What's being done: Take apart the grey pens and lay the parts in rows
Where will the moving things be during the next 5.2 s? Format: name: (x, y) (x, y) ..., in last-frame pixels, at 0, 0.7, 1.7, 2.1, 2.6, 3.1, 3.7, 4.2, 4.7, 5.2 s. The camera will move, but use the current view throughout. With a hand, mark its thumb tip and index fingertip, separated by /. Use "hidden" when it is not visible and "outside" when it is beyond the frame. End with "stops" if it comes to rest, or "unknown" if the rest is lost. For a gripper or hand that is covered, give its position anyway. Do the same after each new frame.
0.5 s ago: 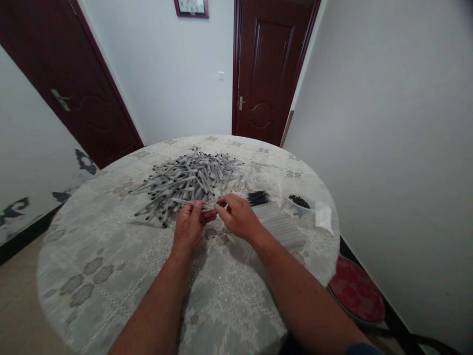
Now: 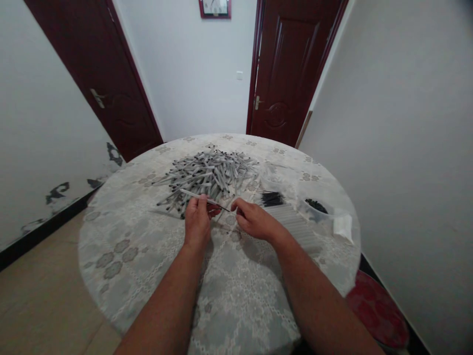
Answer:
grey translucent pen barrel: (200, 197) (195, 198) (200, 199) (201, 199) (206, 199) (218, 199) (237, 207) (289, 216) (282, 215) hidden
thin black ink refill: (224, 208) (258, 199) hidden hidden hidden hidden hidden hidden hidden hidden
left hand: (205, 195)/(208, 201) (201, 195)/(203, 199) (208, 196)/(209, 202) (207, 196)/(209, 202) (214, 197)/(215, 203) (229, 204)/(229, 209) (242, 213)/(244, 213) (228, 208)/(229, 208) (225, 214)/(226, 210) (225, 215)/(225, 210)
right hand: (239, 218)/(230, 213) (253, 203)/(252, 205) (242, 206)/(241, 206) (241, 206)/(241, 205) (247, 203)/(247, 204) (243, 203)/(240, 202) (239, 205)/(237, 203) (293, 215)/(289, 214) (290, 215)/(285, 215) (319, 256)/(311, 248)

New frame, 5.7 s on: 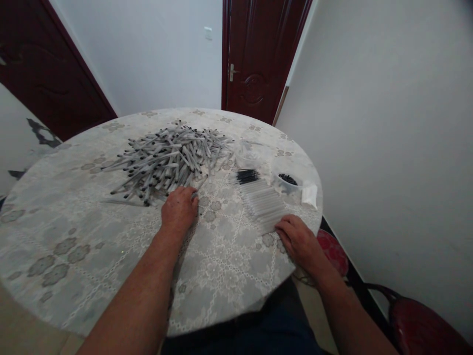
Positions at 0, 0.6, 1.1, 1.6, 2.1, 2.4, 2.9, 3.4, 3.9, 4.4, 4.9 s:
right hand: (280, 231)/(275, 230) (279, 230)/(274, 228) (276, 227)/(271, 227) (278, 230)/(272, 229) (279, 232)/(273, 229) (278, 223)/(271, 219) (250, 172)/(250, 172) (248, 168)/(247, 167) (280, 241)/(270, 230) (275, 231)/(265, 225) (271, 226)/(262, 220)

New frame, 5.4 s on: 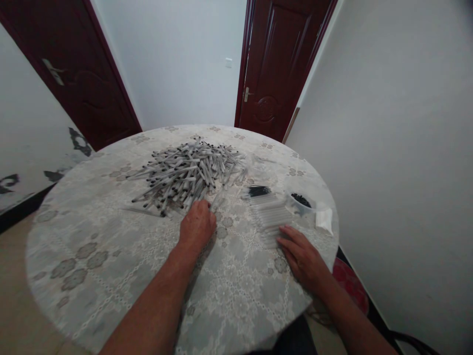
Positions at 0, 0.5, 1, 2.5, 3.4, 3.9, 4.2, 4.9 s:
grey translucent pen barrel: hidden (219, 198) (227, 210) (209, 199) (204, 197) (206, 198) (204, 198) (202, 197)
left hand: (209, 214)/(210, 208) (221, 209)/(220, 208) (230, 212)/(227, 214) (215, 197)/(214, 200) (210, 195)/(210, 199) stops
right hand: (286, 249)/(276, 241) (279, 236)/(271, 228) (235, 198)/(235, 208) (238, 202)/(234, 217) (230, 210)/(229, 211) (233, 207)/(230, 204) (231, 209)/(230, 210) (233, 208)/(233, 207)

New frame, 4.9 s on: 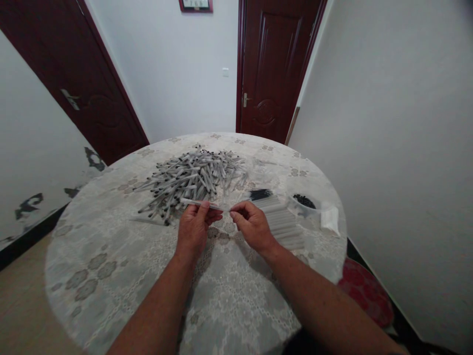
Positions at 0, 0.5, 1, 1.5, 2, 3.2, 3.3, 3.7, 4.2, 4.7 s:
grey translucent pen barrel: (202, 204) (206, 206) (233, 215) (213, 209) (215, 209) (214, 212) (217, 214) (220, 216) (228, 212) (214, 217)
left hand: (209, 201)/(210, 206) (210, 203)/(213, 208) (230, 218)/(238, 229) (217, 206)/(221, 206) (216, 205)/(221, 209) (213, 204)/(217, 212) (216, 205)/(220, 214) (221, 207)/(224, 215) (230, 215)/(232, 223) (224, 211)/(228, 220)
right hand: (232, 214)/(232, 212) (287, 187)/(282, 183) (246, 202)/(241, 197) (236, 211)/(239, 213) (231, 213)/(233, 216) (262, 177)/(262, 172) (250, 190)/(248, 188) (237, 202)/(233, 199) (241, 195)/(237, 194) (256, 183)/(257, 186)

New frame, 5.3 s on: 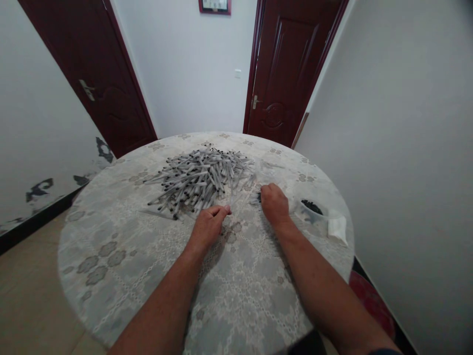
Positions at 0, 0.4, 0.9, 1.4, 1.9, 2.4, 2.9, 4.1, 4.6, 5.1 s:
grey translucent pen barrel: (220, 215) (223, 213) (223, 214) (223, 211) (253, 226) (275, 206) hidden hidden hidden hidden
left hand: (230, 207)/(232, 216) (232, 208)/(233, 216) (234, 210)/(232, 217) (232, 206)/(232, 214) (248, 225)/(242, 238) (236, 216)/(235, 227) (226, 210)/(226, 221) (227, 204)/(230, 206) stops
right hand: (264, 192)/(262, 194) (258, 197)/(254, 196) (244, 208)/(236, 200) (256, 197)/(254, 195) (265, 228)/(261, 227) (286, 204)/(281, 203) (280, 205)/(274, 204) (237, 218)/(233, 217) (234, 216)/(230, 222) (234, 218)/(229, 221)

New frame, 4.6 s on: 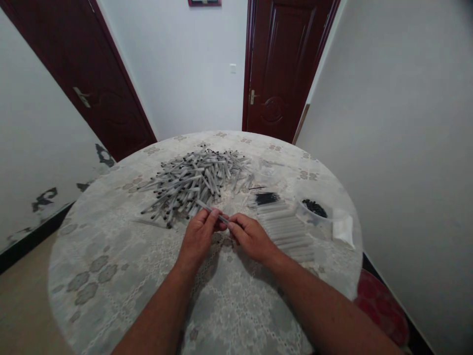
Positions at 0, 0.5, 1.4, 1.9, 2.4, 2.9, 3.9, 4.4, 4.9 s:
grey pen with black tip: (214, 213) (215, 213) (213, 214) (204, 212) (211, 210) (219, 212) (229, 217) (226, 210) (218, 217)
left hand: (220, 210)/(224, 215) (219, 210)/(224, 216) (217, 209)/(224, 214) (200, 205)/(207, 212) (217, 208)/(221, 215) (222, 211)/(224, 211) (229, 218)/(237, 222) (217, 213)/(224, 208) (229, 215)/(232, 217)
right hand: (230, 224)/(226, 230) (230, 227)/(224, 229) (230, 224)/(222, 227) (231, 224)/(222, 222) (253, 204)/(251, 208) (247, 208)/(242, 211) (247, 209)/(244, 223) (246, 206)/(248, 225) (241, 213)/(242, 229)

